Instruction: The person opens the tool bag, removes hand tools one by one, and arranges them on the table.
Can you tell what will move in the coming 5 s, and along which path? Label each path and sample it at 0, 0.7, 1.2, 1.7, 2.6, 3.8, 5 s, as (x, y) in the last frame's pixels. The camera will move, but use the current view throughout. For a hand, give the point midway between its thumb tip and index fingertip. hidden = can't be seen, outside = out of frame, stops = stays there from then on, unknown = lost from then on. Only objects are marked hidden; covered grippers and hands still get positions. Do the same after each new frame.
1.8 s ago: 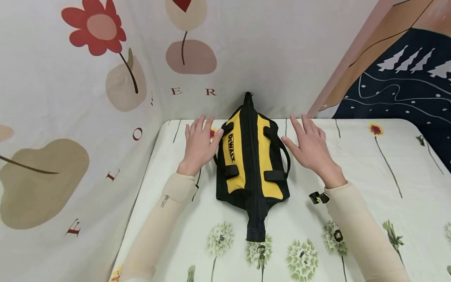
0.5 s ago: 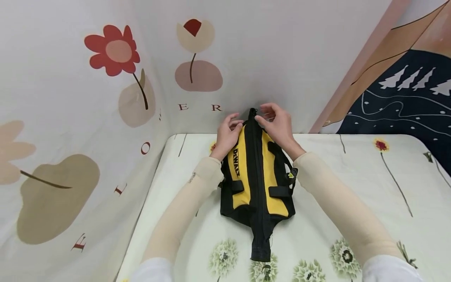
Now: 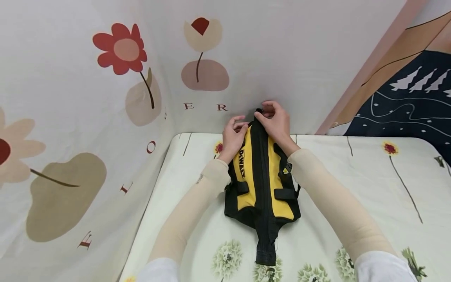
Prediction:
right hand: (253, 108) (253, 106) (257, 105) (258, 108) (259, 129) (262, 158) (264, 200)

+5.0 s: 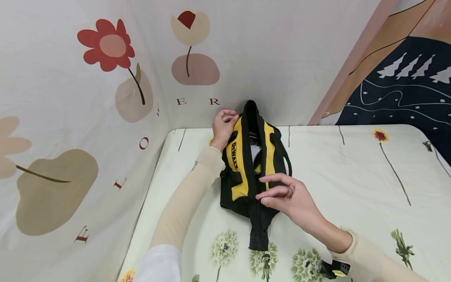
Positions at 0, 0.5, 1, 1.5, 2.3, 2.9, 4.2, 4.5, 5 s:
left hand: (231, 115) (230, 115) (230, 115) (230, 113) (244, 146) (227, 151) (219, 155) stops
right hand: (255, 190) (256, 206) (256, 216) (264, 176) (260, 162) (277, 165) (280, 154) (261, 143) (247, 147)

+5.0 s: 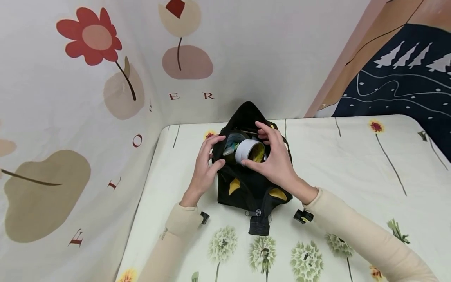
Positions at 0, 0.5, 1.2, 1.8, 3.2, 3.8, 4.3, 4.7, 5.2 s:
white tape roll with yellow core: (254, 154) (253, 153) (253, 154) (254, 154) (272, 145) (292, 141) (310, 142) (316, 143) (314, 146)
right hand: (244, 143) (243, 147) (244, 151) (245, 150) (268, 144) (290, 138) (307, 138) (312, 137) (309, 140)

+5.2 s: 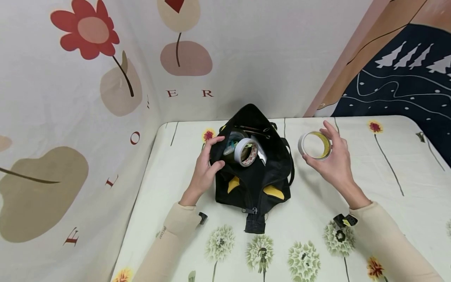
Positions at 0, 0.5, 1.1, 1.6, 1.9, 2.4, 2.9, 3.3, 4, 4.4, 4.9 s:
white tape roll with yellow core: (314, 146) (310, 149) (305, 153) stops
right hand: (309, 140) (305, 143) (298, 147) (297, 148) (297, 149) (298, 148) (302, 135) (295, 130) (263, 131) (247, 136) (241, 142)

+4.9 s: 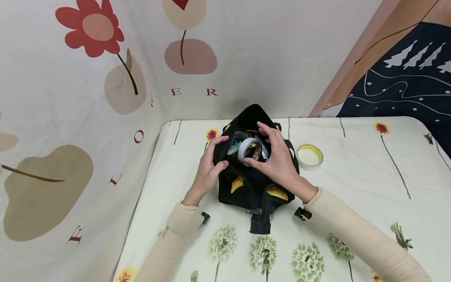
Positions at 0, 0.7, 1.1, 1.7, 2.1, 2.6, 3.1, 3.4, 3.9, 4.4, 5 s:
white tape roll with red-patterned core: (250, 152) (250, 151) (250, 151) (249, 151) (250, 150) (252, 151) (255, 151) (260, 150) (280, 144) (299, 146) (324, 145)
right hand: (246, 142) (240, 145) (239, 147) (239, 147) (241, 146) (243, 146) (246, 146) (252, 145) (275, 141) (291, 140) (316, 142)

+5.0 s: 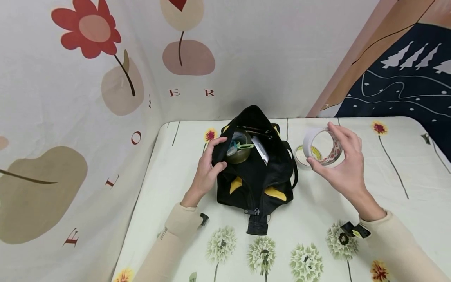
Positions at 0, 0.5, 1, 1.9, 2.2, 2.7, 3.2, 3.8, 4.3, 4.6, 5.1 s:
white tape roll with red-patterned core: (322, 146) (340, 146) (347, 147) (340, 154) (337, 155) stops
right hand: (314, 143) (332, 141) (339, 143) (333, 148) (330, 149) (327, 150) (325, 151) (324, 151) (320, 137) (306, 132) (273, 131)

